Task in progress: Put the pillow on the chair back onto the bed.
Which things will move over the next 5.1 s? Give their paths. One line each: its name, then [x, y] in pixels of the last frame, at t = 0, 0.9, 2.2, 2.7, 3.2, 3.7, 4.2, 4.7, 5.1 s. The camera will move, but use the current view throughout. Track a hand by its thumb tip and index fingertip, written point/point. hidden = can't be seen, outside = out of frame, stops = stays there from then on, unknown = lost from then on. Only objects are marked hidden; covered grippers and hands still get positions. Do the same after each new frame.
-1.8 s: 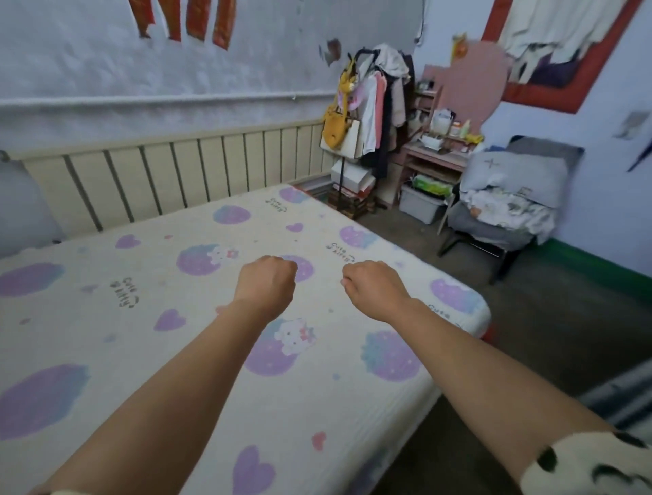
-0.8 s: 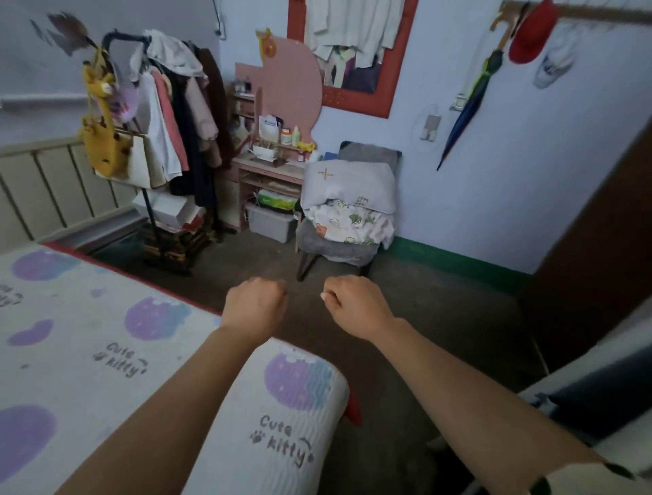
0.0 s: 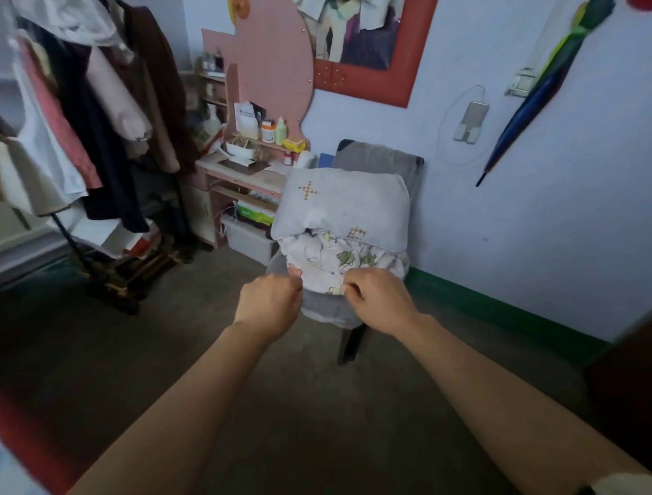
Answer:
light gray pillow with checkered cross: [343, 207] [343, 207] [354, 212] [313, 218] [224, 338] outside outside outside hidden
left hand: [295, 287]/[290, 297] [355, 172]/[356, 177] [336, 201]/[318, 202] [297, 197]/[273, 191] [239, 312]/[191, 334] outside unknown
right hand: [347, 285]/[355, 297] [386, 172]/[389, 178] [353, 175]/[349, 165] [325, 167]/[319, 158] [255, 230]/[227, 213] [45, 404]/outside outside unknown

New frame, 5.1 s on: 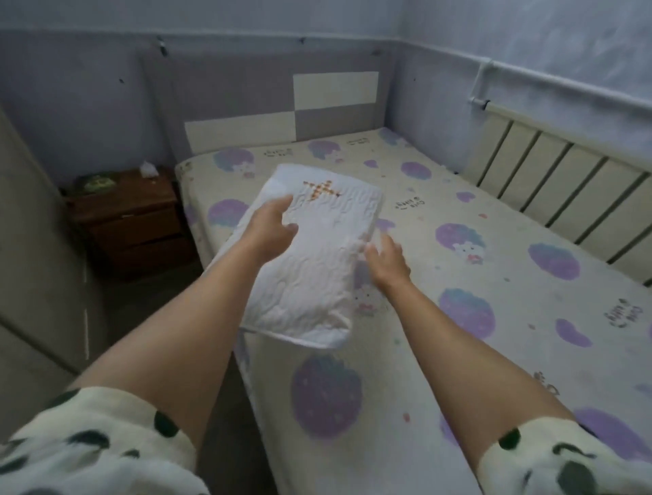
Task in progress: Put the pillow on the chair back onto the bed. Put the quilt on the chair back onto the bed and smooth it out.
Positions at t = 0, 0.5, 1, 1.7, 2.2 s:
left hand: [293, 225]/[287, 197] [374, 301]/[370, 312] outside unknown
right hand: [370, 242]/[383, 232] [434, 316]/[432, 332] outside unknown

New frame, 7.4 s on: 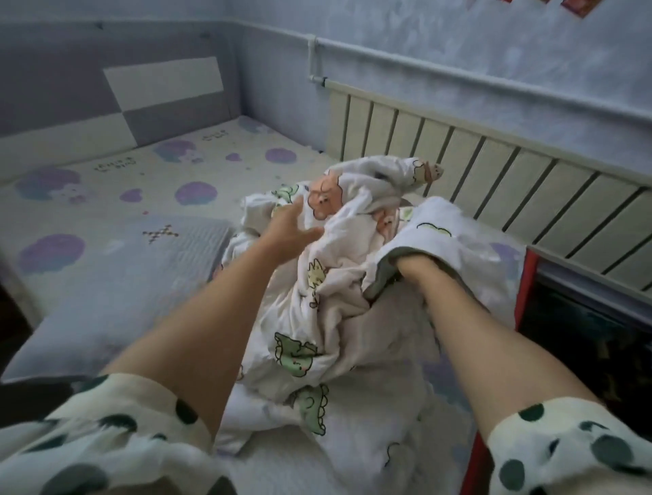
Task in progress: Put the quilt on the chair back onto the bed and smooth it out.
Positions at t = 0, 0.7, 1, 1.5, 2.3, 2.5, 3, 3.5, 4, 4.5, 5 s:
light gray pillow with checkered cross: [127, 291] [127, 291] [127, 291] [127, 291] [140, 293] [143, 296] [112, 271] [106, 201] [152, 208] [159, 215] [161, 217]
white quilt with cartoon animals: [351, 296] [346, 314] stops
left hand: [324, 229]/[297, 195] [236, 253]/[245, 254] [141, 241]/[149, 251] [54, 228]/[61, 235] [120, 263]/[106, 248] [125, 273]/[98, 252] [101, 236]/[95, 215] [97, 176]/[93, 152] [145, 201]/[150, 186] [145, 205]/[151, 196] [146, 201]/[145, 190]
right hand: [397, 254]/[401, 258] [300, 273]/[298, 279] [207, 254]/[205, 262] [129, 241]/[119, 244] [166, 266]/[195, 259] [158, 267]/[203, 266] [148, 241]/[171, 228] [137, 190]/[157, 181] [166, 199]/[179, 191] [158, 210]/[174, 205] [173, 209]/[197, 209]

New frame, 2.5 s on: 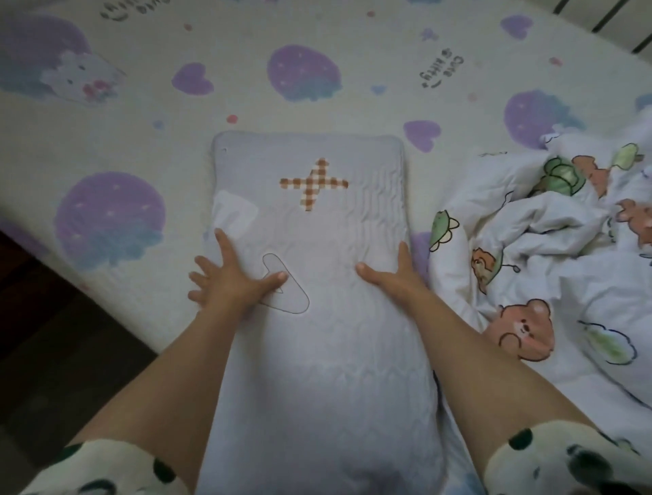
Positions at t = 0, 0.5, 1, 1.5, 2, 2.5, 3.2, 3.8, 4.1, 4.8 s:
light gray pillow with checkered cross: [320, 311] [275, 283] [215, 112] [265, 111] [270, 123] [273, 126] [228, 68] outside outside outside
left hand: [286, 275]/[218, 230] [232, 207]/[200, 151] [177, 38]/outside [254, 97]/[254, 60] [248, 106]/[250, 82] [245, 95]/[232, 68] [208, 17]/outside outside outside outside
right hand: [354, 266]/[402, 243] [341, 220]/[379, 185] [292, 84]/[338, 57] [302, 95]/[321, 73] [279, 119]/[299, 104] [302, 114]/[342, 113] [274, 60]/[304, 33] outside outside outside

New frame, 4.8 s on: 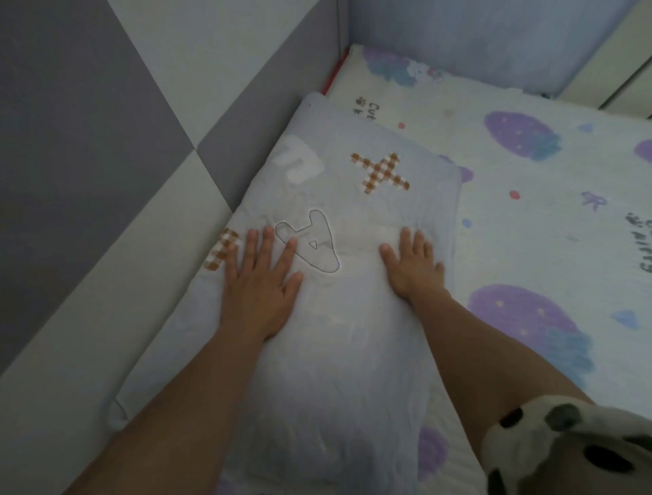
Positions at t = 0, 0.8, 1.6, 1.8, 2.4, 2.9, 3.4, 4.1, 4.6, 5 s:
left hand: [298, 271]/[289, 235] [308, 254]/[303, 220] [283, 336]/[282, 294] [315, 386]/[308, 325] outside unknown
right hand: [385, 249]/[405, 233] [383, 234]/[407, 218] [376, 386]/[390, 348] [412, 403]/[411, 392] outside unknown

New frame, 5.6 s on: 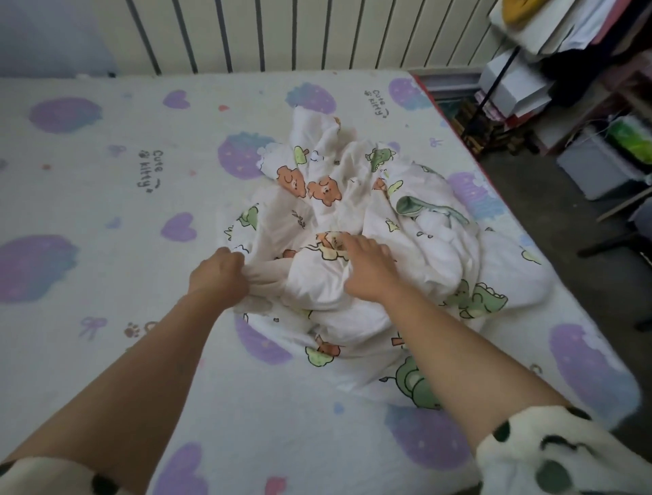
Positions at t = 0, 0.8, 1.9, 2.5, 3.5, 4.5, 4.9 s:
white quilt with cartoon animals: [362, 265] [371, 260] [349, 265] [346, 265] [347, 262] [335, 266] [323, 265]
left hand: [234, 275]/[236, 270] [317, 246]/[310, 239] [287, 253]/[286, 238] [249, 251]/[251, 245] [263, 246]/[258, 239] [265, 249]/[257, 249] [187, 212]/[170, 221]
right hand: [351, 279]/[342, 236] [415, 260]/[405, 252] [339, 227]/[348, 231] [358, 240]/[356, 233] [350, 242]/[341, 223] [356, 200]/[359, 200] [334, 174]/[337, 171]

